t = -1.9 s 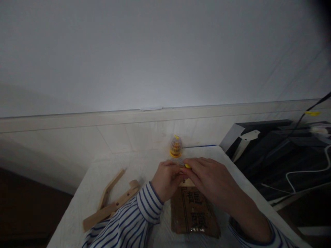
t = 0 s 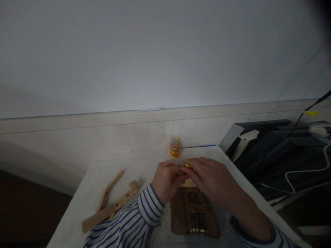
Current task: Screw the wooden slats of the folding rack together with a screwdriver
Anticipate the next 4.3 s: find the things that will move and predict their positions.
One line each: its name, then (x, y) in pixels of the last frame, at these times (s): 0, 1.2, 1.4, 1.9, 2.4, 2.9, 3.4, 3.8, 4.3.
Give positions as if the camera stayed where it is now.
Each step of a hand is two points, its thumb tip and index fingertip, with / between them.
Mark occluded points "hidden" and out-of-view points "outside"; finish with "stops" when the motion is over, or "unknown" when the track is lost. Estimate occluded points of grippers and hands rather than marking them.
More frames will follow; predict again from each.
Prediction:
right hand: (185, 168)/(185, 169) (187, 170)/(180, 166) (187, 169)/(182, 167) (186, 169)/(184, 167) (185, 168)/(186, 168) (186, 170)/(182, 162) (189, 169)/(185, 170) (188, 169)/(185, 169) (186, 169)/(184, 167)

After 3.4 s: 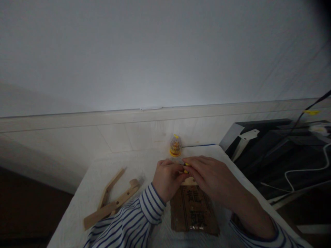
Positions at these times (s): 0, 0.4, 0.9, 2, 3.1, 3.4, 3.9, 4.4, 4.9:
right hand: (189, 167)/(185, 169) (188, 167)/(185, 167) (186, 167)/(185, 166) (187, 168)/(183, 168) (185, 168)/(184, 165) (184, 170)/(183, 166) (189, 169)/(179, 165) (188, 169)/(183, 168) (187, 169)/(184, 168)

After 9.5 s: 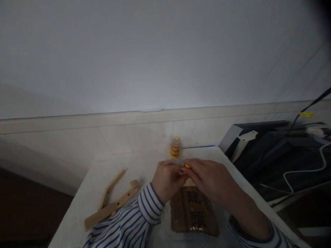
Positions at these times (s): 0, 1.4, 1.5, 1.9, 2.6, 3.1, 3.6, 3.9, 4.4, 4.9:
right hand: (186, 169)/(185, 168) (190, 171)/(185, 171) (189, 171)/(185, 170) (188, 169)/(184, 169) (188, 170)/(180, 165) (188, 169)/(182, 168) (186, 170)/(185, 169) (186, 168)/(185, 168) (187, 173)/(180, 165) (175, 177)/(178, 167)

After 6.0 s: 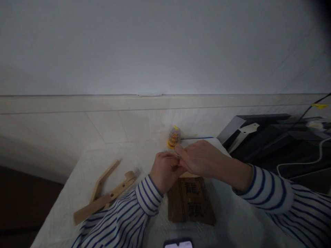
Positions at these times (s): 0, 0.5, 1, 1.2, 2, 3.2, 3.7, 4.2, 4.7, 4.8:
yellow and black screwdriver: hidden hidden hidden hidden hidden hidden (189, 159) (192, 159) (195, 159) (204, 158)
left hand: (188, 166)/(182, 173) (187, 168)/(180, 173) (184, 167)/(179, 173) (185, 167)/(180, 173) (185, 167)/(181, 172) (184, 167)/(182, 172) (185, 167)/(184, 171) (186, 166)/(185, 170) (181, 173)/(182, 162) (177, 174)/(178, 164)
right hand: (178, 159)/(180, 154) (179, 158)/(180, 152) (181, 161)/(181, 157) (181, 162)/(180, 157) (180, 161)/(181, 155) (180, 160)/(182, 155) (185, 161)/(187, 160) (187, 164)/(187, 165) (199, 157)/(196, 156) (210, 155)/(206, 154)

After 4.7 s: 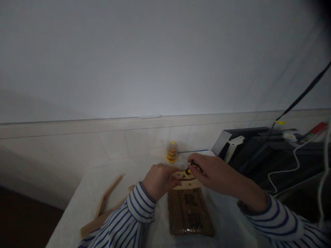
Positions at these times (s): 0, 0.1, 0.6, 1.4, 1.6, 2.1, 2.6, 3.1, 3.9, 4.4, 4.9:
yellow and black screwdriver: (189, 169) (196, 168) (199, 174) (194, 176) (192, 176) (193, 169) hidden hidden hidden (195, 169) (194, 170)
wooden slat assembly with screws: (185, 181) (186, 180) (185, 178) (184, 177) (186, 177) (196, 184) stops
left hand: (180, 183)/(180, 174) (176, 184)/(177, 176) (173, 185)/(174, 179) (177, 178)/(178, 173) (182, 179)/(185, 175) (193, 176)/(194, 177) stops
right hand: (192, 167)/(190, 167) (200, 165)/(198, 165) (203, 170)/(200, 170) (196, 173)/(195, 174) (194, 172)/(195, 173) (195, 173)/(196, 172) (195, 172)/(195, 172) (196, 173)/(197, 174) (194, 171)/(196, 173) (198, 172)/(197, 171) (198, 172)/(198, 174)

